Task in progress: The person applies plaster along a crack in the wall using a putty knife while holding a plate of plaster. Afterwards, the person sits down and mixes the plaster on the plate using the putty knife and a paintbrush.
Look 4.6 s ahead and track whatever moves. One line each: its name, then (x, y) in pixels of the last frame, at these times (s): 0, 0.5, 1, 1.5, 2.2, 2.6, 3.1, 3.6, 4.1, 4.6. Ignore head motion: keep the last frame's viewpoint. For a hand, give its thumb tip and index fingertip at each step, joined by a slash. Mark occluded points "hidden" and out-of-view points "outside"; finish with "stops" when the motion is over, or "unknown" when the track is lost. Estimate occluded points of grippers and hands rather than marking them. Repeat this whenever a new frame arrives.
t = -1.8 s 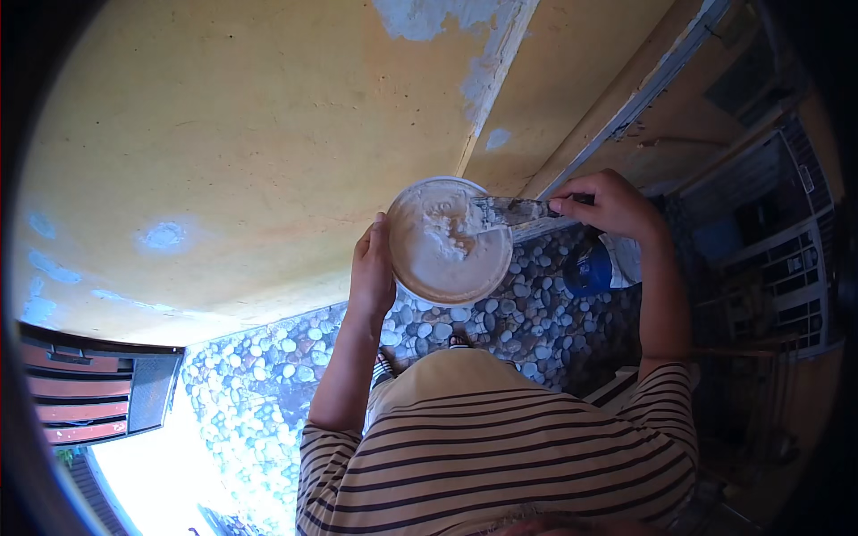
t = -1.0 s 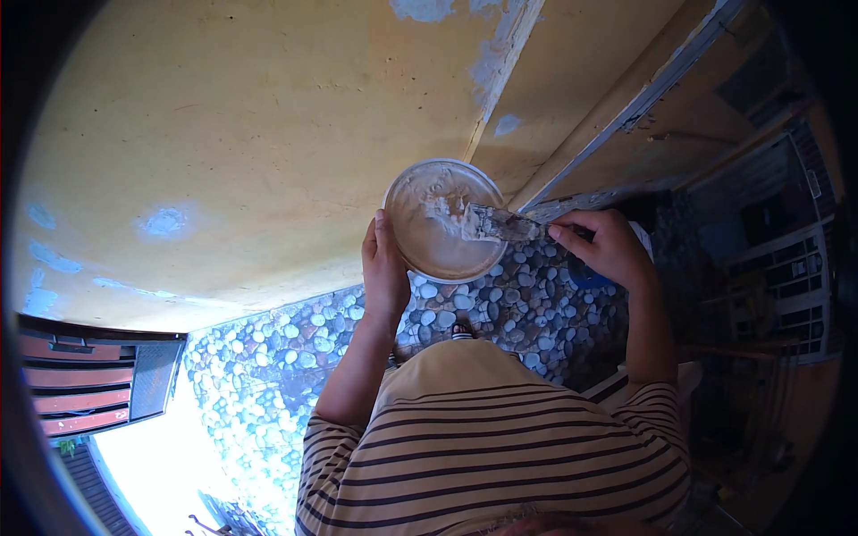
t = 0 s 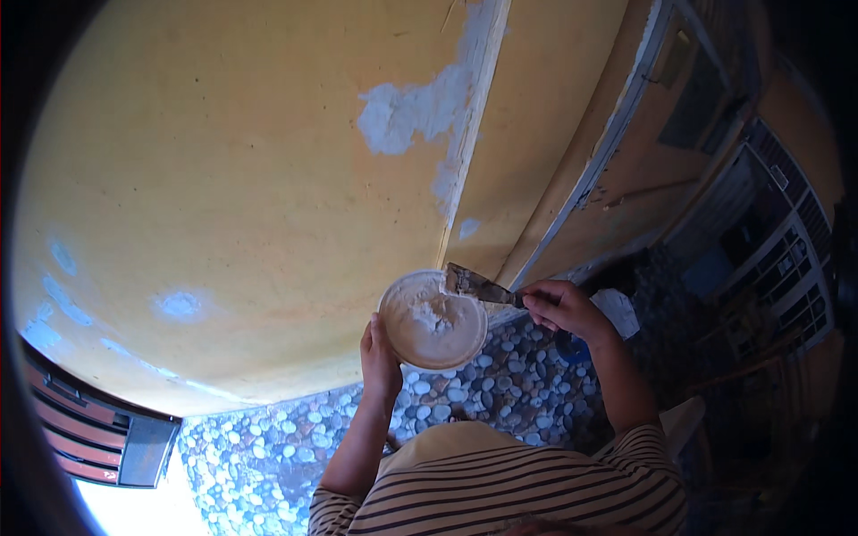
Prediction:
black-handled putty knife: (499, 293) (576, 19) outside outside outside outside outside outside outside (476, 2)
right hand: (528, 298)/(523, 300) (610, 59)/(601, 35) (623, 4)/outside outside outside outside outside (518, 26)/outside (483, 13)/outside (467, 51)/(483, 14)

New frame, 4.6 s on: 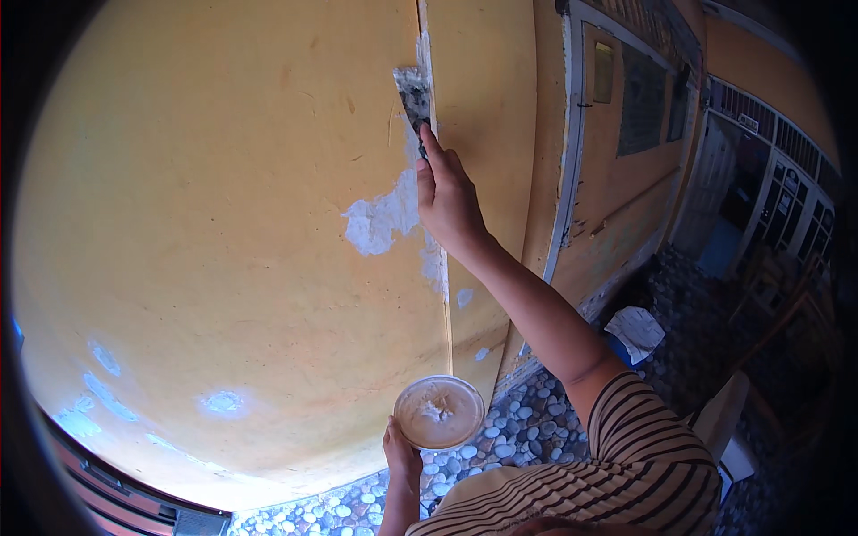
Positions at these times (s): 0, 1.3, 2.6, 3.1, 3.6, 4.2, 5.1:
black-handled putty knife: (420, 115) (414, 158) (486, 118) (465, 2) outside (502, 363) (481, 379)
right hand: (421, 168)/(428, 127) (418, 207)/(422, 170) (501, 169)/(501, 132) (511, 9)/outside outside (533, 356)/(513, 345) (507, 378)/(490, 368)

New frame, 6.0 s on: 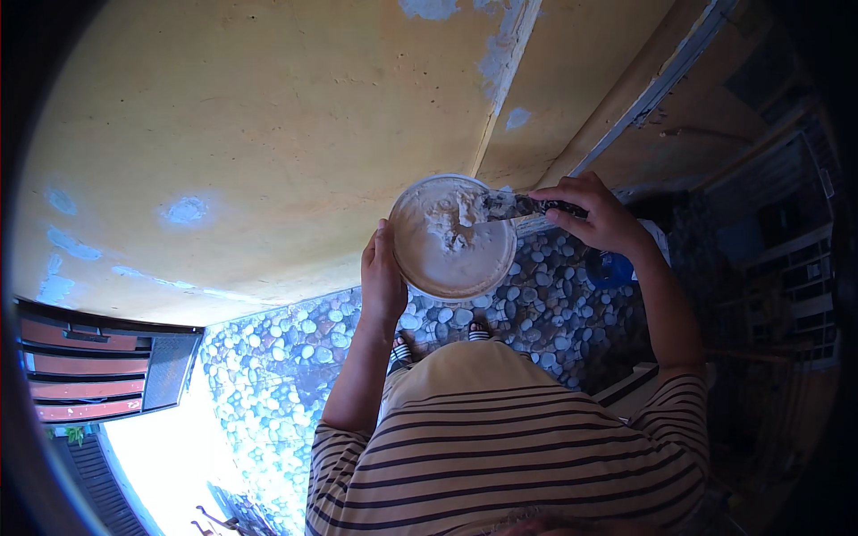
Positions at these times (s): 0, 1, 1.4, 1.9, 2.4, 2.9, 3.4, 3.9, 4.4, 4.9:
black-handled putty knife: (520, 205) (518, 217) (519, 222) (524, 229) (504, 234) (563, 157) hidden hidden hidden hidden
right hand: (552, 218)/(538, 197) (549, 234)/(539, 211) (552, 238)/(545, 213) (558, 239)/(548, 218) (529, 252)/(517, 230) (590, 189)/(582, 161) unknown

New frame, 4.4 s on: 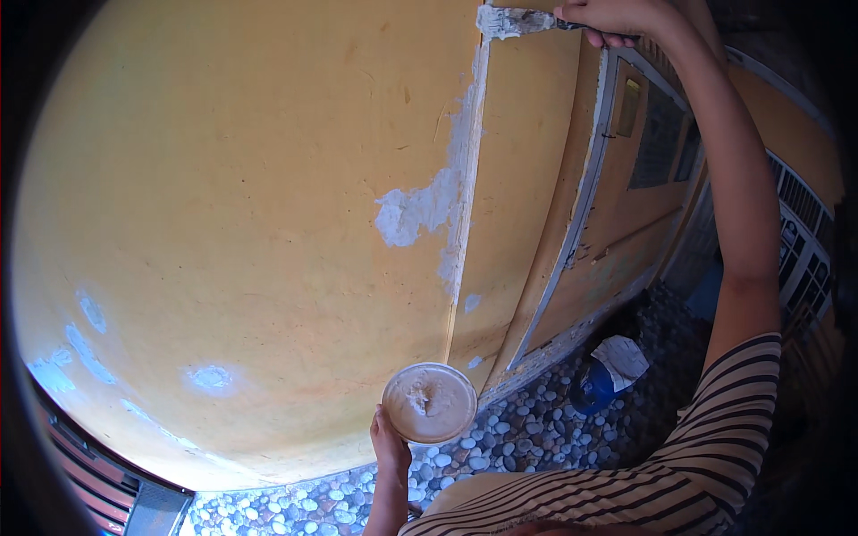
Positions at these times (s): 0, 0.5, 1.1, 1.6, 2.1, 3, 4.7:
black-handled putty knife: (548, 21) (543, 12) hidden hidden hidden (531, 38) (485, 37)
right hand: (566, 13)/(593, 35) (563, 3)/(580, 25) outside outside outside/(564, 2) (553, 32)/(562, 51) (500, 60)/(501, 37)

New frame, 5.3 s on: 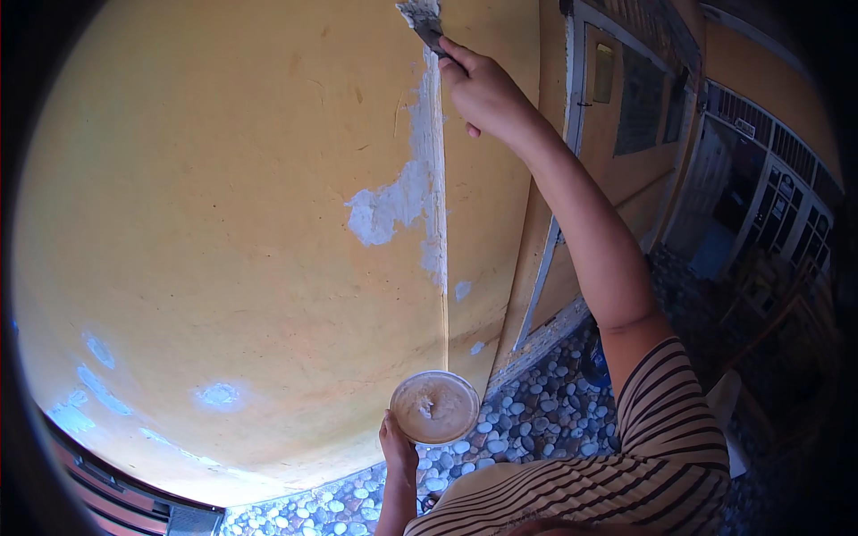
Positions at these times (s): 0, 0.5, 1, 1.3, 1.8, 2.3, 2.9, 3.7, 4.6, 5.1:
black-handled putty knife: (434, 40) (437, 103) (484, 26) (487, 23) (519, 6) (479, 13) (470, 31) (428, 36) (429, 89) (429, 122)
right hand: (447, 68)/(447, 51) (447, 139)/(447, 118) (513, 46)/(504, 22) (510, 29)/(493, 10) (542, 12)/outside (503, 40)/(492, 10) (481, 67)/(486, 25) (439, 70)/(444, 42) (435, 127)/(443, 93) (441, 164)/(443, 132)

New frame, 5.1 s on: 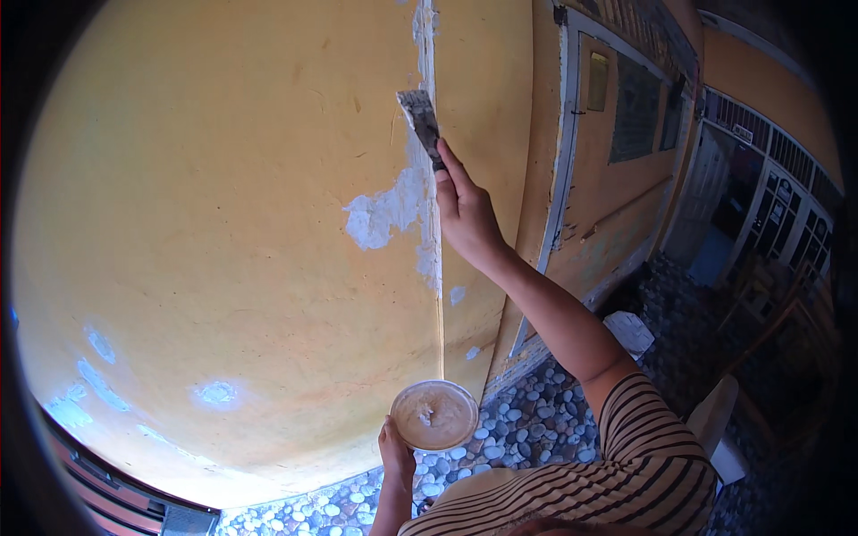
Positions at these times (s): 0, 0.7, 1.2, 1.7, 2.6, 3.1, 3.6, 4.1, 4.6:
black-handled putty knife: (428, 137) (418, 90) (451, 7) (453, 113) (428, 108) (473, 52) (474, 24) (491, 2) (467, 38)
right hand: (437, 179)/(441, 147) (423, 126)/(427, 106) (464, 25)/(465, 16) (473, 147)/(471, 132) (441, 142)/(445, 118) (503, 71)/(499, 53) (499, 30)/(490, 17) (526, 14)/outside (524, 50)/(477, 36)

